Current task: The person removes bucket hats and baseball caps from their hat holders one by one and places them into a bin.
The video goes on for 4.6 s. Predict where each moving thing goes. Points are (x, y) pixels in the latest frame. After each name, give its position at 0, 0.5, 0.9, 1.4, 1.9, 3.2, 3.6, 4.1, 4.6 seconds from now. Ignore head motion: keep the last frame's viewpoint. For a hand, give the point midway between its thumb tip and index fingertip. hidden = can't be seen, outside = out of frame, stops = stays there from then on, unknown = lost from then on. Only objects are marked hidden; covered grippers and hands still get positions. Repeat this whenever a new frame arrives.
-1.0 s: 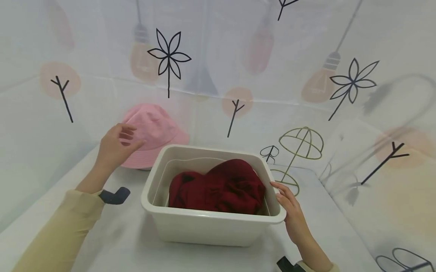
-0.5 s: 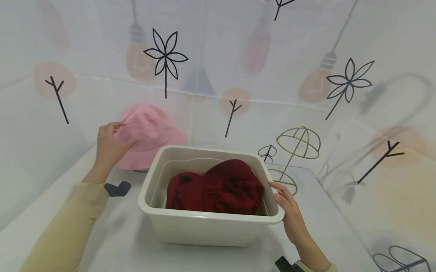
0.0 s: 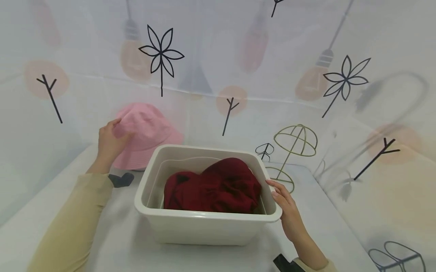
pink bucket hat: (144, 134) (145, 134) (144, 132) (142, 122) (140, 108) (144, 97) (153, 102) (171, 125) (190, 153)
left hand: (129, 125) (129, 127) (127, 122) (124, 109) (119, 94) (113, 77) (120, 73) (142, 84) (166, 108)

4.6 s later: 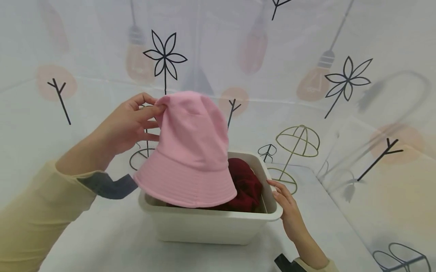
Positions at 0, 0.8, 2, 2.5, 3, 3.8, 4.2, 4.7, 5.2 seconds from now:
pink bucket hat: (191, 151) (219, 169) (236, 180) (236, 187) (235, 187) (225, 184) stops
left hand: (168, 108) (200, 140) (240, 184) (236, 198) (238, 197) (227, 174) (205, 168) (182, 164) (153, 168)

